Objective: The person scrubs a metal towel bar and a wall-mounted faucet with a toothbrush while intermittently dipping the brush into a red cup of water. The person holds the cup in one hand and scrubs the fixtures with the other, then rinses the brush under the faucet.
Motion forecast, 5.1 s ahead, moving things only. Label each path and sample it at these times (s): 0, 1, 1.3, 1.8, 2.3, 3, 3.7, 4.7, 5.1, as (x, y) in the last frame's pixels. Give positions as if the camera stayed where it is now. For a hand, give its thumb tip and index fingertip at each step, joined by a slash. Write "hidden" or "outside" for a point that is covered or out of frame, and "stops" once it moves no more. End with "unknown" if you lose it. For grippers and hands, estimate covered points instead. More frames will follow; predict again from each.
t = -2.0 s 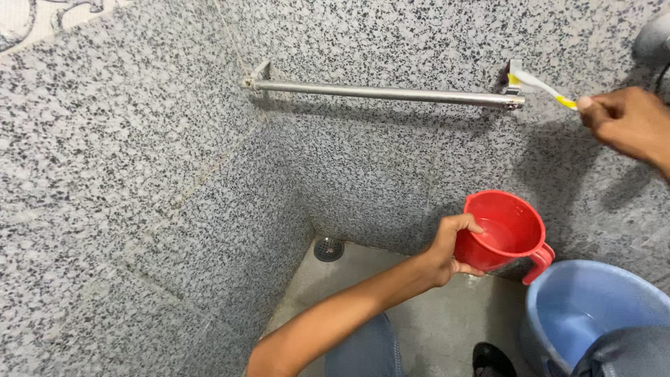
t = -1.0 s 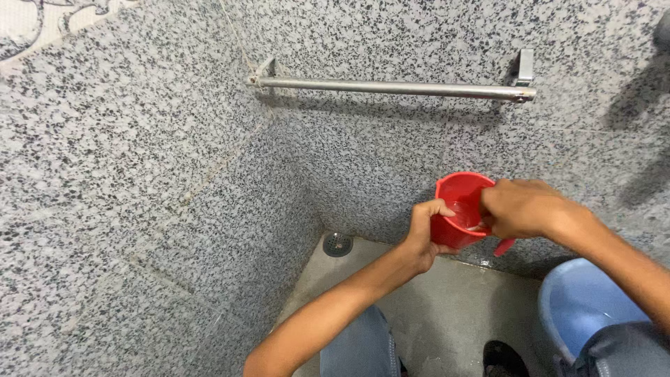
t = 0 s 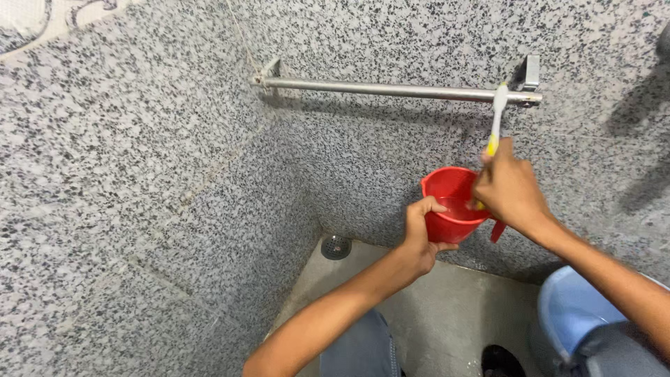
white and yellow toothbrush: (493, 138) (451, 126) (510, 129) (455, 122) (437, 128) (425, 128) (435, 122) (431, 109) (502, 131)
red plastic cup with handle: (454, 205) (433, 212) (439, 209) (434, 214) (429, 222) (431, 228) (439, 227) (434, 219) (427, 216)
left hand: (439, 205)/(449, 201) (417, 213)/(422, 204) (421, 212)/(426, 203) (417, 216)/(428, 207) (416, 212)/(425, 202) (420, 219)/(425, 212) (423, 220)/(432, 212) (413, 217)/(426, 210) (410, 215)/(420, 208)
right hand: (483, 172)/(489, 160) (457, 151)/(455, 140) (495, 151)/(499, 138) (463, 151)/(461, 136) (429, 163)/(426, 148) (419, 159)/(417, 151) (434, 154)/(429, 146) (424, 144)/(421, 130) (484, 152)/(480, 156)

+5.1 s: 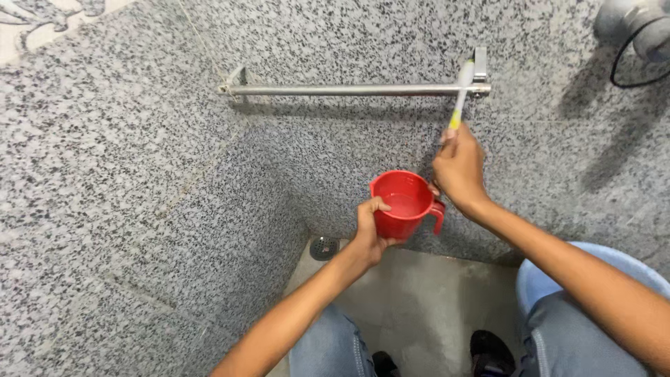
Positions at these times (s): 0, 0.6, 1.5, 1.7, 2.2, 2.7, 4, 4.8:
white and yellow toothbrush: (456, 115) (467, 116) (484, 102) (468, 115) (484, 109) (449, 132) (476, 92) (509, 93)
red plastic cup with handle: (402, 204) (401, 198) (400, 198) (410, 204) (411, 206) (411, 205) (405, 205) (416, 209)
left hand: (384, 204)/(396, 197) (384, 198)/(397, 193) (382, 201)/(393, 192) (391, 205)/(403, 196) (391, 206)/(403, 199) (391, 206)/(405, 199) (385, 206)/(395, 197) (395, 209)/(409, 200)
right hand: (443, 137)/(440, 141) (458, 135)/(454, 141) (497, 123)/(498, 124) (488, 123)/(489, 115) (488, 121)/(494, 115) (447, 151)/(438, 140) (485, 151)/(491, 97) (536, 156)/(524, 97)

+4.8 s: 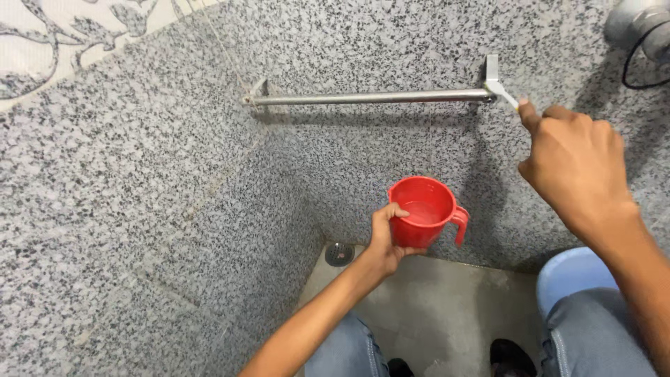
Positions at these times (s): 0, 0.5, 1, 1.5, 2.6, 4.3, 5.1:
white and yellow toothbrush: (511, 99) (516, 78) (524, 74) (513, 76) (521, 79) (542, 124) (363, 232)
red plastic cup with handle: (422, 210) (421, 208) (420, 207) (420, 206) (419, 203) (412, 209) (366, 229)
left hand: (402, 210)/(415, 203) (401, 209)/(413, 203) (401, 207)/(413, 202) (400, 207)/(411, 201) (397, 204)/(411, 202) (389, 209)/(402, 205) (354, 228)/(377, 228)
right hand: (536, 159)/(524, 104) (550, 130)/(531, 82) (555, 116)/(539, 85) (538, 97)/(525, 87) (555, 96)/(540, 81) (531, 148)/(531, 141) (381, 232)/(384, 229)

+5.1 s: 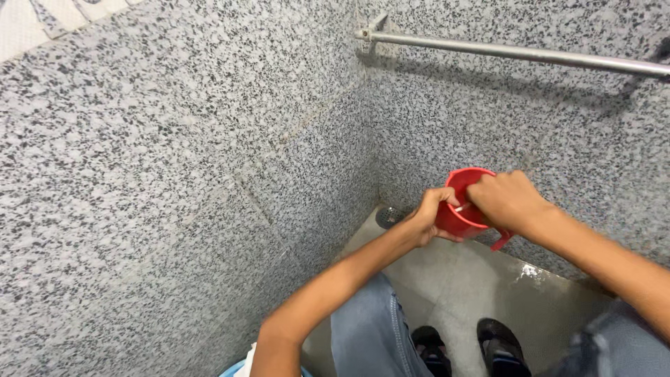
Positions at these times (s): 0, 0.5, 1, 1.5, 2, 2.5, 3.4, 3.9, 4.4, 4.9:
white and yellow toothbrush: (463, 207) (483, 148) (464, 87) (499, 92) (460, 77) (430, 109) (491, 116) (497, 122) (466, 105) (452, 111)
red plastic cup with handle: (466, 204) (442, 177) (429, 166) (425, 162) (447, 159) (448, 165) outside outside (654, 247) outside
left hand: (456, 200)/(476, 207) (427, 186)/(440, 181) (416, 184)/(430, 178) (402, 185)/(415, 183) (413, 187)/(421, 186) (414, 187)/(426, 186) (634, 259)/(629, 251) (627, 275)/(606, 261) (583, 268)/(584, 269) (578, 270)/(584, 279)
right hand: (485, 212)/(488, 209) (499, 167)/(496, 155) (446, 105)/(450, 98) (457, 110)/(471, 95) (442, 100)/(446, 88) (429, 122)/(423, 123) (493, 144)/(496, 143) (501, 149)/(497, 151) (460, 127)/(463, 117) (443, 141)/(448, 123)

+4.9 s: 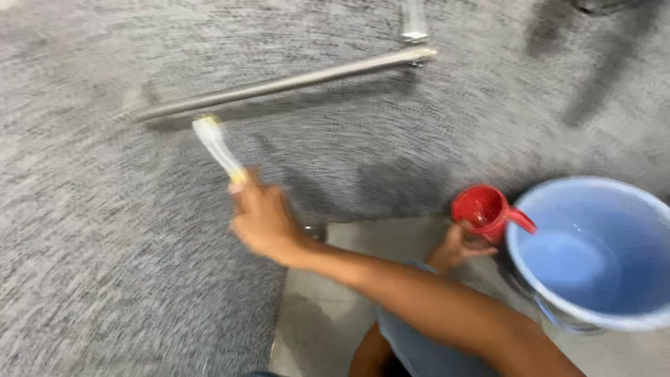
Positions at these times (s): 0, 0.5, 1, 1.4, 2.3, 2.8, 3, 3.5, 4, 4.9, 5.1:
white and yellow toothbrush: (234, 171) (267, 156) (275, 134) (231, 125) (236, 123) (232, 119) (241, 112) (250, 116) (206, 118) (234, 133) (210, 131)
red plastic cup with handle: (482, 213) (474, 229) stops
left hand: (462, 228)/(473, 230) (374, 210)/(377, 209) (264, 178)/(267, 156) (235, 142)/(249, 151) (234, 145)/(240, 144) (235, 139)/(239, 140) (237, 130)/(244, 139) (241, 132)/(247, 141) (231, 136)/(236, 138) (230, 152)/(237, 155) (228, 149)/(233, 149)
right hand: (242, 206)/(238, 184) (266, 175)/(271, 165) (266, 157)/(279, 169) (255, 194)/(261, 182) (274, 106)/(254, 88) (278, 123)/(266, 98) (278, 124)/(264, 96) (278, 120)/(262, 98) (272, 120)/(252, 93) (279, 120)/(255, 90) (282, 120)/(254, 87)

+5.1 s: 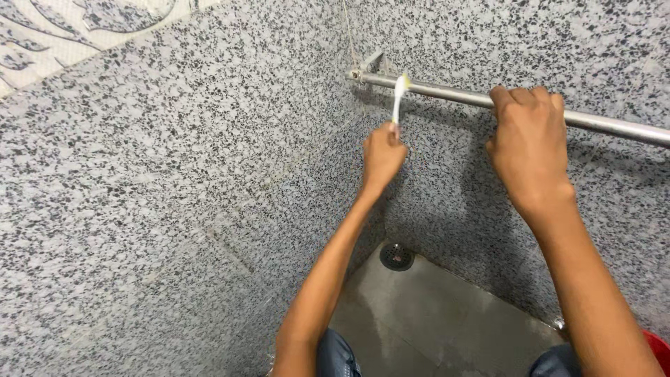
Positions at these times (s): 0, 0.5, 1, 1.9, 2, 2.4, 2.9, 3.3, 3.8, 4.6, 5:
white and yellow toothbrush: (396, 114) (417, 119) (378, 92) (387, 97) (372, 101) (375, 99) (386, 101) (443, 113) (413, 106) (406, 110) (392, 102)
left hand: (401, 137)/(404, 140) (403, 134)/(405, 133) (387, 124)/(389, 122) (387, 126)/(387, 121) (386, 126)/(384, 124) (388, 127)/(384, 125) (401, 132)/(398, 128) (441, 131)/(448, 123) (398, 120)/(404, 100) (392, 122)/(400, 115) (381, 121)/(389, 117)
right hand: (497, 138)/(495, 97) (499, 136)/(491, 100) (502, 126)/(497, 107) (503, 128)/(493, 99) (505, 128)/(493, 95) (509, 129)/(496, 99) (508, 126)/(500, 106) (513, 108)/(510, 109) (512, 115)/(506, 108) (507, 130)/(505, 112) (510, 126)/(507, 105)

